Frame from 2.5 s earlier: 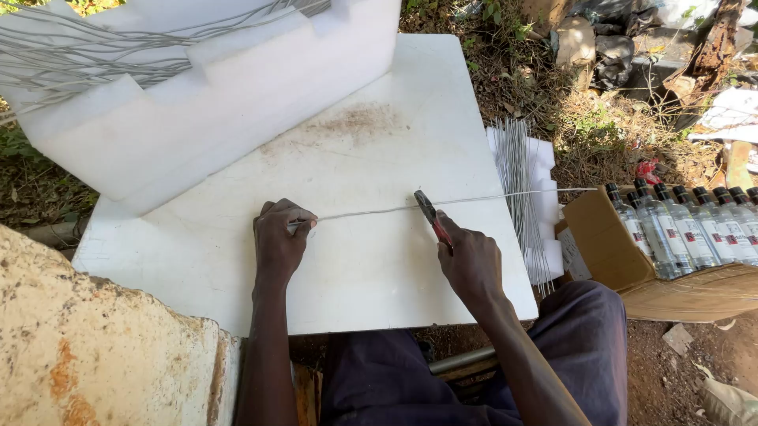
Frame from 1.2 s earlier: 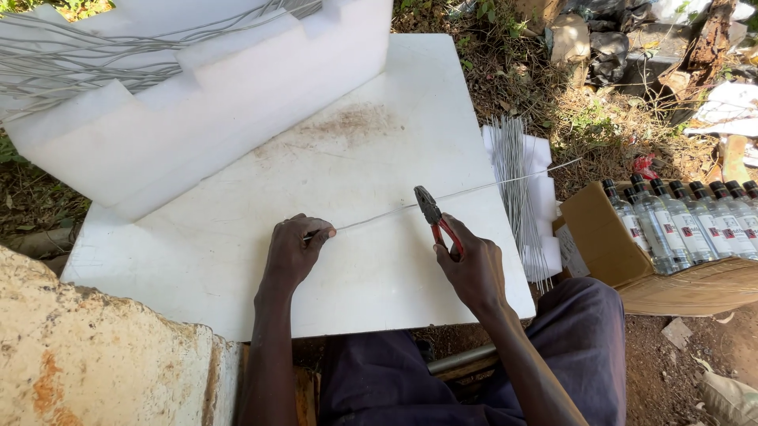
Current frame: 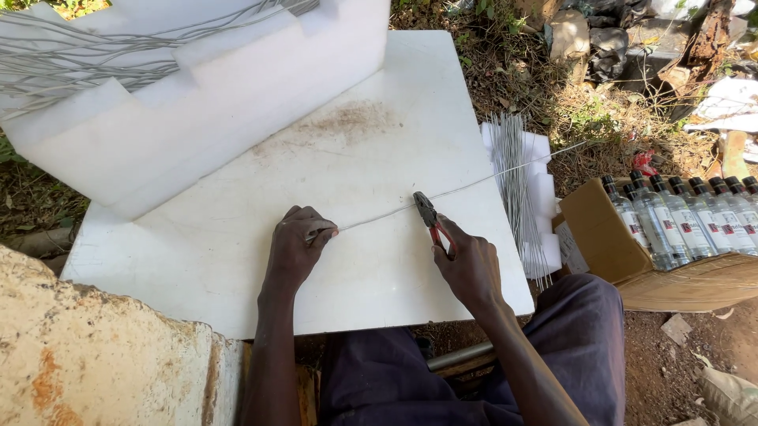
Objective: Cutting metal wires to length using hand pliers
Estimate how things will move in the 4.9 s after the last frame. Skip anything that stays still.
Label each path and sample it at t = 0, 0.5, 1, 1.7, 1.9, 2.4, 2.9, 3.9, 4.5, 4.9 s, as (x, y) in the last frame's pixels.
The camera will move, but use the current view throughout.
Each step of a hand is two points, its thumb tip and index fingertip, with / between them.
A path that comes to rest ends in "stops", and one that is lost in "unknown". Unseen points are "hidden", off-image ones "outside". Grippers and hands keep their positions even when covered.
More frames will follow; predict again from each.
red-handled pliers: (434, 224) (425, 210) (420, 219) (445, 234) (444, 235) (416, 245) (423, 252) stops
nearly straight metal wire: (448, 193) (444, 193) (432, 189) (438, 193) (437, 194) (434, 186) (441, 190) (586, 185) (583, 184) (579, 223)
left hand: (336, 230)/(337, 234) (336, 232)/(336, 235) (337, 231)/(335, 234) (336, 235)/(335, 229) (328, 240)/(328, 236) (324, 228)/(329, 234) (356, 229)/(358, 235) (510, 289)/(514, 314) (509, 294)/(510, 324) (522, 308)/(526, 337)
right hand: (439, 249)/(439, 217) (433, 240)/(430, 203) (434, 246)/(423, 214) (444, 262)/(453, 232) (444, 262)/(452, 233) (426, 258)/(426, 244) (452, 202)/(454, 197) (567, 200)/(543, 210) (580, 194)/(536, 191) (569, 213)/(556, 204)

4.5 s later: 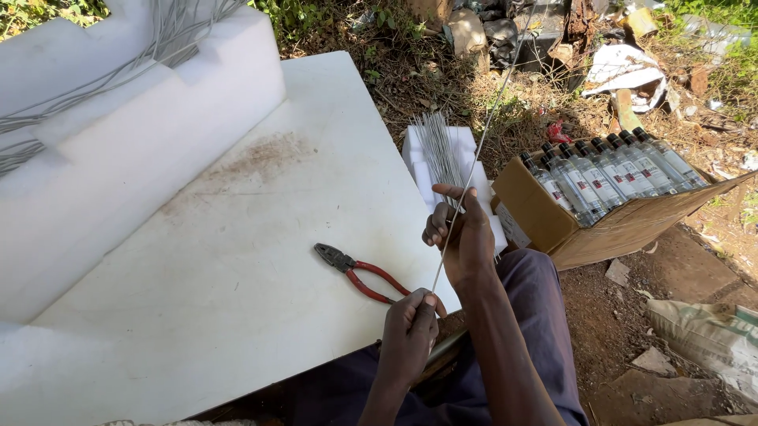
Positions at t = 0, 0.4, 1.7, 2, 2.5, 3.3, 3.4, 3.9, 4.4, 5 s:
nearly straight metal wire: (470, 178) (480, 212) (470, 245) (460, 249) (446, 257) (491, 277) (495, 279) (498, 283) (498, 285) (505, 287)
left hand: (433, 294)/(440, 323) (446, 305)/(456, 331) (463, 307)/(479, 328) (459, 295)/(470, 315) (447, 296)/(457, 316) (470, 346)/(456, 360) (476, 350)/(471, 367) (486, 329)/(492, 354) (488, 329)/(495, 356) (508, 328)/(521, 339)
right hand: (470, 187)/(435, 192) (474, 203)/(463, 197) (481, 219)/(460, 215) (468, 207)/(447, 208) (458, 207)/(436, 209) (518, 212)/(499, 211) (519, 212)/(503, 210) (524, 224)/(507, 214) (528, 226)/(507, 220) (522, 223)/(516, 216)

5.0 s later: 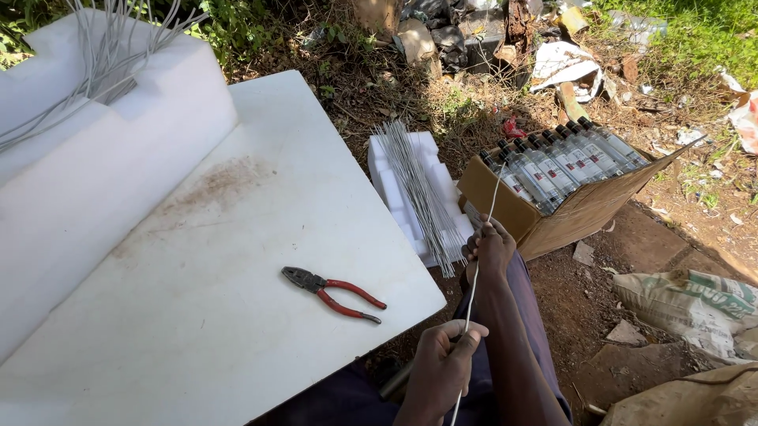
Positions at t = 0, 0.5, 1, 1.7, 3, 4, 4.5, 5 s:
nearly straight metal wire: (474, 288) (455, 265) (413, 228) (392, 185) (446, 243) (405, 223) (503, 241) (470, 223)
left hand: (478, 329)/(492, 338) (462, 308)/(473, 306) (429, 228)/(428, 232) (412, 212)/(413, 217) (362, 161)/(390, 186) (277, 132)/(303, 142) (266, 173)/(280, 174) (259, 216)/(272, 216)
right hand: (484, 222)/(477, 216) (471, 218)/(465, 214) (429, 285)/(413, 286) (436, 310)/(438, 306) (455, 260)/(445, 239) (478, 287)/(468, 271) (556, 292)/(537, 283) (503, 264)/(497, 265)

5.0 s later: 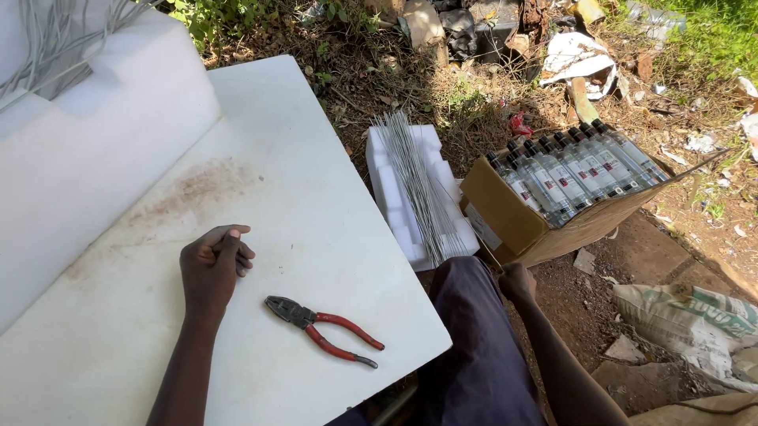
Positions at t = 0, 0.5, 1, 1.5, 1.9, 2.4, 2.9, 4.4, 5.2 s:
red-handled pliers: (319, 324) (319, 324) (319, 324) (319, 324) (311, 299) (320, 308) (313, 323) outside outside
nearly straight metal wire: (471, 230) (452, 209) hidden hidden hidden hidden hidden hidden hidden
wavy metal wire with hooked end: hidden hidden hidden hidden hidden outside outside (135, 299) (161, 302)
left hand: (233, 232)/(250, 231) (234, 235)/(249, 235) (230, 234)/(246, 232) (210, 204)/(223, 222) outside outside outside (143, 320)/(216, 313) (234, 341)/(248, 302)
right hand: (504, 276)/(497, 277) (475, 237)/(476, 235) (484, 253)/(480, 245) (355, 306)/(340, 269) (331, 345)/(307, 287) (335, 300)/(328, 295) (335, 327)/(318, 300) (305, 345)/(308, 365) (307, 355)/(304, 366)

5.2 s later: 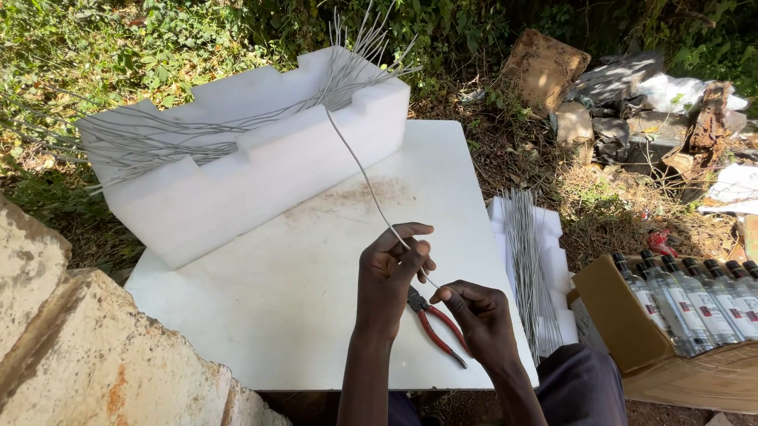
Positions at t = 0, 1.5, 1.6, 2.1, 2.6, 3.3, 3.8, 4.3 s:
wavy metal wire with hooked end: (385, 219) (366, 217) (364, 217) (363, 215) (375, 216) (394, 213) (380, 215) (363, 215)
left hand: (427, 243)/(433, 233) (379, 233)/(401, 247) (377, 232)/(398, 248) (378, 233)/(396, 248) (398, 238)/(411, 244) (410, 237)/(425, 261) (393, 236)/(406, 266) (380, 234)/(390, 266)
right hand: (440, 292)/(431, 303) (428, 294)/(421, 316) (425, 294)/(423, 321) (426, 295)/(422, 321) (452, 284)/(423, 285) (434, 292)/(420, 316) (420, 292)/(418, 320) (419, 304)/(411, 313)

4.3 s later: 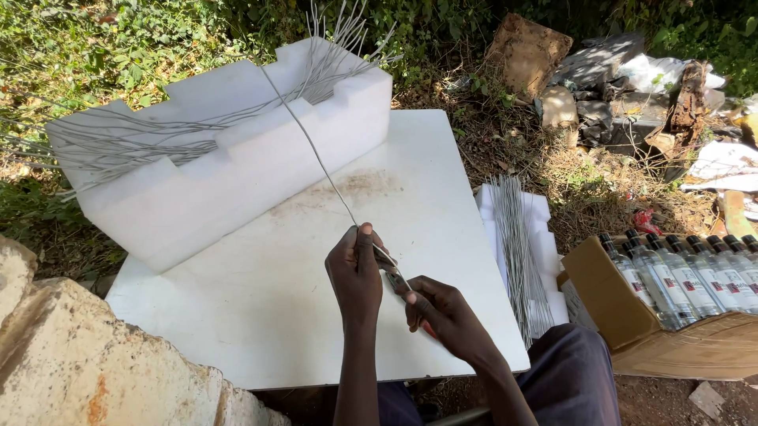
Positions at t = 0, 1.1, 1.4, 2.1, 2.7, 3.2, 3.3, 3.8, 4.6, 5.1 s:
wavy metal wire with hooked end: (346, 207) (322, 212) (350, 211) (395, 206) (392, 207) (403, 205) (394, 204) (373, 195) (380, 189) (364, 219)
left hand: (364, 225)/(376, 258) (337, 225)/(366, 249) (366, 225)/(387, 249) (412, 233)/(426, 256) (412, 233)/(419, 266) (409, 233)/(430, 251) (405, 231)/(425, 231) (426, 245)/(436, 233) (422, 238)/(429, 245) (371, 223)/(385, 213)
right hand: (407, 294)/(399, 304) (402, 286)/(386, 303) (423, 278)/(406, 273) (422, 270)/(417, 291) (424, 275)/(417, 295) (441, 276)/(420, 288) (436, 279)/(424, 296) (433, 275)/(422, 291) (431, 271)/(415, 289) (465, 287)/(465, 309)

